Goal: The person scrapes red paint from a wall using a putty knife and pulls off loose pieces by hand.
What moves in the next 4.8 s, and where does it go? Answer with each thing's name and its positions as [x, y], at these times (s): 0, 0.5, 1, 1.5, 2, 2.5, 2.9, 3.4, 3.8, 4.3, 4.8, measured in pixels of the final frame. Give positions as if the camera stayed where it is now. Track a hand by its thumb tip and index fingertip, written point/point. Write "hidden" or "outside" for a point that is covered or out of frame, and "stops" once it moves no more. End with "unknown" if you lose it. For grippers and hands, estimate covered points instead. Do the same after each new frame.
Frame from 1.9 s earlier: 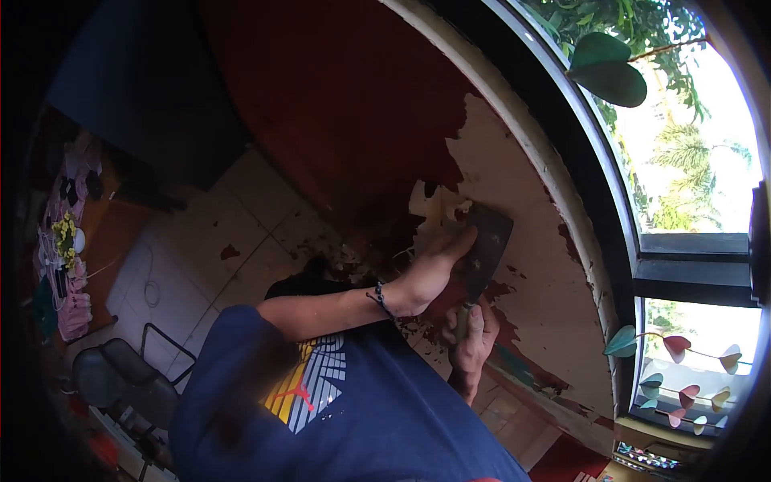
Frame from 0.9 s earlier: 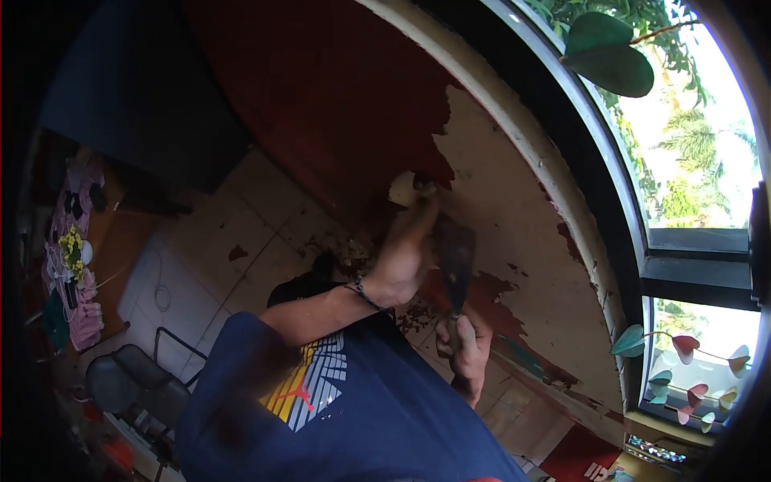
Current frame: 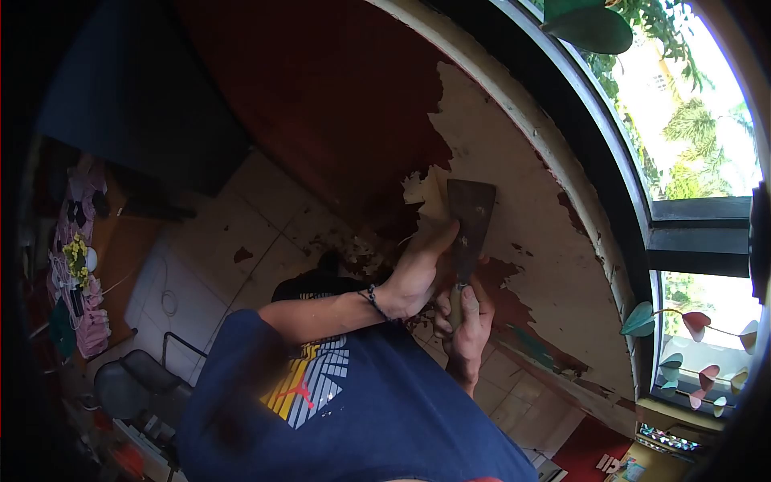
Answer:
putty knife with olive handle: [466, 251] [467, 243] [463, 234] [460, 224] [466, 235] [463, 227] [466, 233] [461, 228] [458, 220] [435, 189] [412, 199]
left hand: [453, 225]/[471, 234] [455, 210]/[473, 225] [448, 197]/[468, 212] [438, 183]/[460, 197] [446, 177]/[467, 182] [444, 168]/[464, 171] [442, 168]/[465, 177] [437, 164]/[463, 176] [433, 163]/[460, 169] [414, 157]/[441, 158] [385, 163]/[419, 170]
right hand: [472, 285]/[455, 272] [471, 287]/[467, 259] [463, 276]/[453, 248] [459, 268]/[453, 239] [463, 281]/[452, 255] [466, 272]/[458, 243] [470, 278]/[458, 249] [465, 270]/[455, 239] [464, 260]/[455, 231] [445, 238]/[438, 211] [427, 244]/[419, 214]

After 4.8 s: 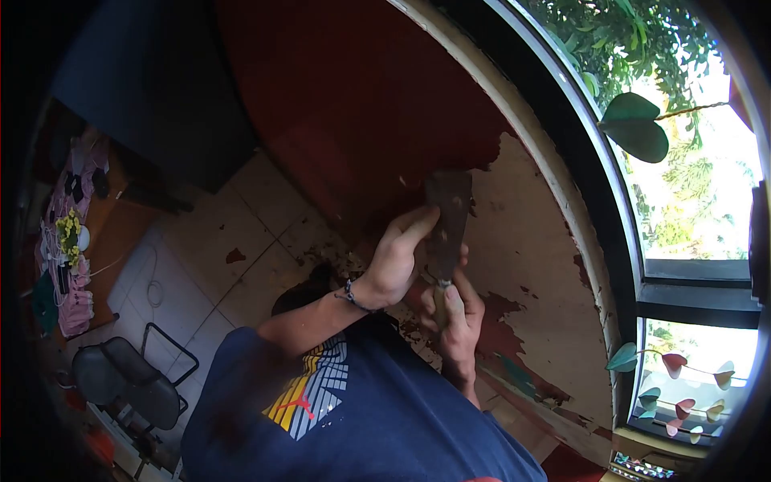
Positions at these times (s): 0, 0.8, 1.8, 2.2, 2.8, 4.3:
putty knife with olive handle: [447, 243] [479, 272] [464, 246] [478, 267] [482, 268] [484, 276]
left hand: [430, 208]/[457, 218] [474, 242]/[489, 250] [449, 212]/[471, 225] [474, 230]/[488, 232] [473, 231]/[487, 233] [473, 267]/[488, 269]
right hand: [455, 285]/[447, 255] [477, 310]/[479, 283] [467, 287]/[463, 261] [476, 305]/[469, 282] [483, 309]/[470, 290] [482, 314]/[474, 287]

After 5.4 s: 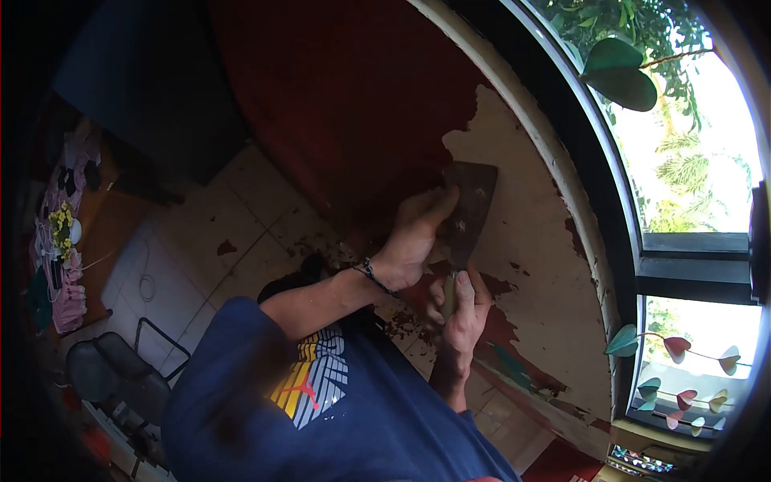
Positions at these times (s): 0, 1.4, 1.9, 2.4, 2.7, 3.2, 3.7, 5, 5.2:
putty knife with olive handle: [464, 233] [460, 232] [451, 220] [438, 256] [483, 281] [484, 291] [458, 275] stops
left hand: [453, 192]/[469, 200] [449, 188]/[465, 199] [438, 176]/[456, 187] [355, 109]/[371, 111] [412, 202]/[410, 195] [463, 211]/[440, 200] [424, 276]/[417, 265] [445, 245]/[461, 257] [447, 250]/[461, 265]
right hand: [463, 275]/[452, 252] [458, 273]/[449, 251] [447, 267]/[436, 247] [444, 298]/[434, 269] [485, 319]/[483, 295] [487, 329]/[488, 306] [457, 313]/[458, 290] [457, 304]/[446, 300] [459, 307]/[447, 314]

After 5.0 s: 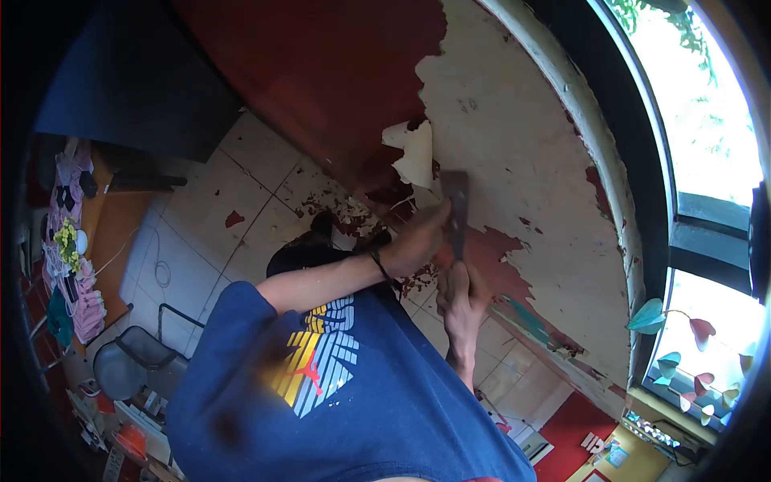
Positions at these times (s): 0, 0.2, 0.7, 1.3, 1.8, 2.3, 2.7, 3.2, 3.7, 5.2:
putty knife with olive handle: [457, 229] [457, 231] [448, 218] [437, 210] [445, 217] [440, 222] [443, 213] [411, 182] [436, 204] [435, 208]
left hand: [442, 197]/[462, 210] [445, 203]/[463, 219] [439, 193]/[455, 207] [422, 184]/[439, 203] [433, 185]/[442, 210] [430, 177]/[440, 201] [429, 174]/[442, 198] [395, 159]/[416, 176] [421, 174]/[443, 185] [424, 168]/[442, 183]
right hand: [459, 265]/[448, 260] [461, 270]/[448, 277] [449, 260]/[441, 244] [443, 256]/[441, 234] [445, 263]/[447, 238] [443, 254]/[442, 230] [444, 246]/[438, 226] [424, 222]/[422, 198] [441, 244]/[436, 222] [436, 247]/[428, 230]

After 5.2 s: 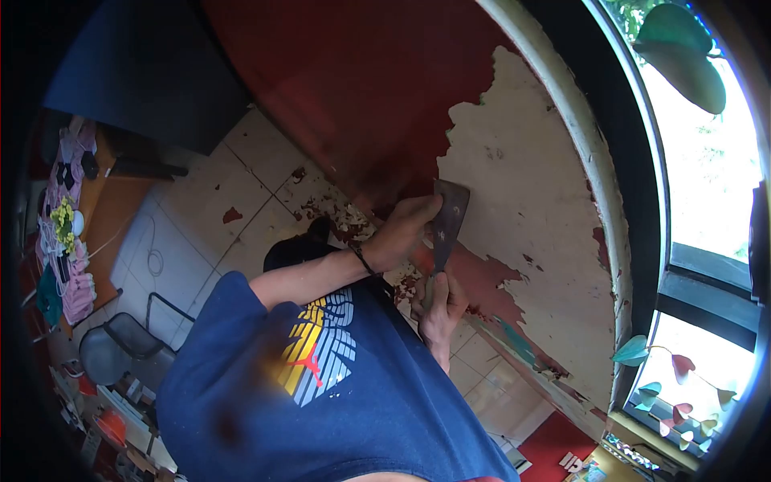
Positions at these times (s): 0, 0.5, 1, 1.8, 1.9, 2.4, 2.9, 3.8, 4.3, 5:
putty knife with olive handle: [445, 237] [445, 242] [439, 236] [430, 216] [432, 225] [445, 230] [418, 191] [437, 219] [444, 219] [422, 163]
left hand: [439, 199]/[454, 214] [437, 199]/[452, 215] [431, 196]/[446, 214] [416, 168]/[437, 181] [418, 179]/[437, 192] [435, 190]/[453, 209] [406, 149]/[431, 165] [432, 181]/[451, 188] [426, 175]/[445, 178] [396, 123]/[416, 120]
right hand: [442, 274]/[435, 256] [442, 276]/[436, 257] [438, 272]/[432, 252] [432, 251]/[426, 231] [432, 260]/[425, 241] [445, 272]/[442, 249] [421, 229]/[411, 208] [436, 264]/[430, 235] [448, 262]/[447, 233] [436, 209]/[430, 181]

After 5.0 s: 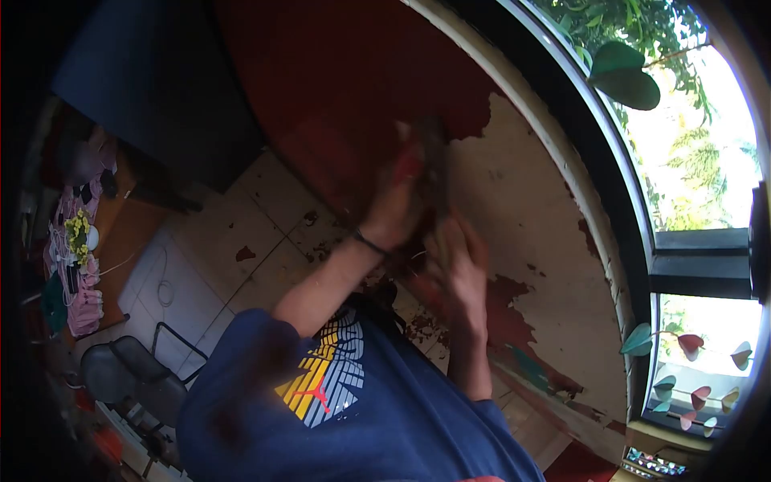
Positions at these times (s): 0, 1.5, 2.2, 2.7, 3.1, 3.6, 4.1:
putty knife with olive handle: [438, 190] [457, 238] [418, 189] [421, 249] [467, 222] stops
left hand: [417, 158]/[431, 156] [444, 205]/[455, 219] [406, 161]/[421, 169] [302, 167]/[315, 166] [459, 203]/[467, 200] [444, 187]/[456, 197] [451, 194]/[459, 205]
right hand: [452, 226]/[445, 206] [459, 275]/[453, 257] [424, 232]/[423, 203] [434, 283]/[427, 261] [475, 263]/[468, 237] [465, 264]/[456, 241] [463, 257]/[453, 238]

